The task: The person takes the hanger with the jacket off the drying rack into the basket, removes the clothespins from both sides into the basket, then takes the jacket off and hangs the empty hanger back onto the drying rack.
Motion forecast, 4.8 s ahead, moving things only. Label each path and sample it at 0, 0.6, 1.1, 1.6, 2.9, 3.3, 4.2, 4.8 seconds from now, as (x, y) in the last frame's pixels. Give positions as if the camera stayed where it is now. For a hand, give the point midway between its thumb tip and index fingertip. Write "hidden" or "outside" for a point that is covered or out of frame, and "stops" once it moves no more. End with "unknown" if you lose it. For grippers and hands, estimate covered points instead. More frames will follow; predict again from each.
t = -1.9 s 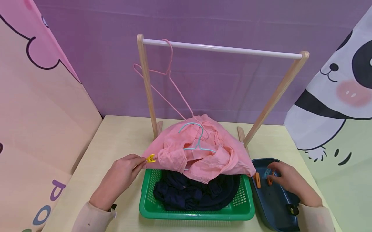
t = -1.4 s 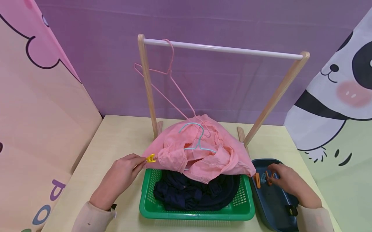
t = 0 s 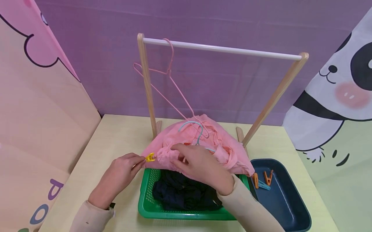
yellow clothespin: (150, 157) (150, 158) (150, 157) (172, 161) (269, 170) (263, 173) hidden hidden
light blue wire hanger: (198, 144) (197, 146) (198, 147) (197, 146) (197, 146) (198, 146) (198, 146) (197, 152)
pink jacket: (203, 142) (201, 150) (202, 150) (201, 146) (200, 150) (200, 150) (200, 150) (199, 147)
left hand: (142, 162) (142, 162) (142, 162) (143, 161) (142, 161) (142, 161) (148, 159) (166, 156)
right hand: (168, 155) (149, 159) (150, 157) (172, 162) (264, 167) (263, 170) (234, 165) (233, 163)

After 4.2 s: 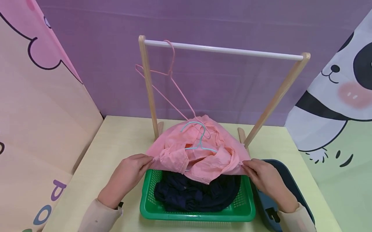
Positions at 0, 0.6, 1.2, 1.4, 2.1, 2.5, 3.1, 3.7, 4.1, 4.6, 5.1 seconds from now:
light blue wire hanger: (200, 147) (198, 153) (199, 150) (198, 149) (195, 145) (190, 144) (184, 144) (181, 140) (180, 137) (179, 135) (177, 140)
left hand: (149, 161) (168, 157) (169, 154) (170, 153) (166, 151) (162, 149) (156, 148) (153, 144) (153, 141) (152, 142) (155, 145)
right hand: (236, 166) (235, 164) (230, 154) (220, 155) (226, 158) (233, 161) (240, 162) (238, 164) (236, 165) (238, 160) (240, 160)

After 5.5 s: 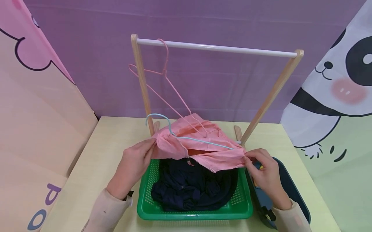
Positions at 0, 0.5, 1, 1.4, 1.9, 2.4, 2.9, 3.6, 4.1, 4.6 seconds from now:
light blue wire hanger: (175, 136) (172, 133) (174, 137) (179, 141) (182, 143) (194, 144) (245, 142) (267, 114) (258, 105) (259, 77)
pink jacket: (197, 143) (197, 144) (196, 146) (188, 144) (180, 144) (184, 147) (190, 151) stops
left hand: (152, 143) (152, 142) (153, 146) (157, 149) (158, 150) (159, 153) (156, 160) (155, 177) stops
right hand: (237, 157) (228, 168) (222, 163) (188, 149) (177, 144) (191, 145) (241, 144) (261, 115) (254, 106) (256, 83)

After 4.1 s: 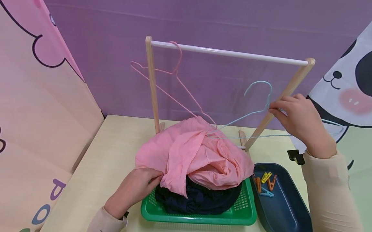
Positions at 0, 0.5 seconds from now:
light blue wire hanger: (266, 110) (269, 83)
right hand: (263, 112) (266, 89)

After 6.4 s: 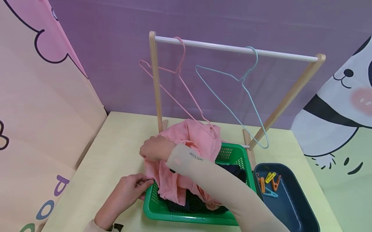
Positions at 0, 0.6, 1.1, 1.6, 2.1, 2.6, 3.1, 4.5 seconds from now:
pink jacket: (189, 145) (189, 149) (197, 160) (198, 161) (199, 171) (196, 171) (196, 170) (209, 168)
right hand: (145, 154) (173, 167) (210, 205) (206, 198) (175, 141) (174, 142) (172, 140) (205, 199)

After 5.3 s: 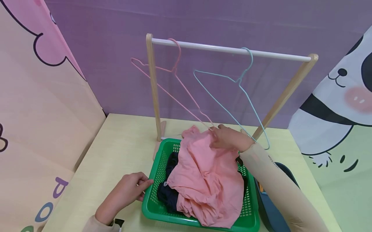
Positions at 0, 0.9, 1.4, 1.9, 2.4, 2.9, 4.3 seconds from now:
pink jacket: (208, 177) (207, 181) (202, 179) (203, 181) (205, 183) (206, 182) (198, 181)
right hand: (205, 139) (209, 152) (208, 212) unknown

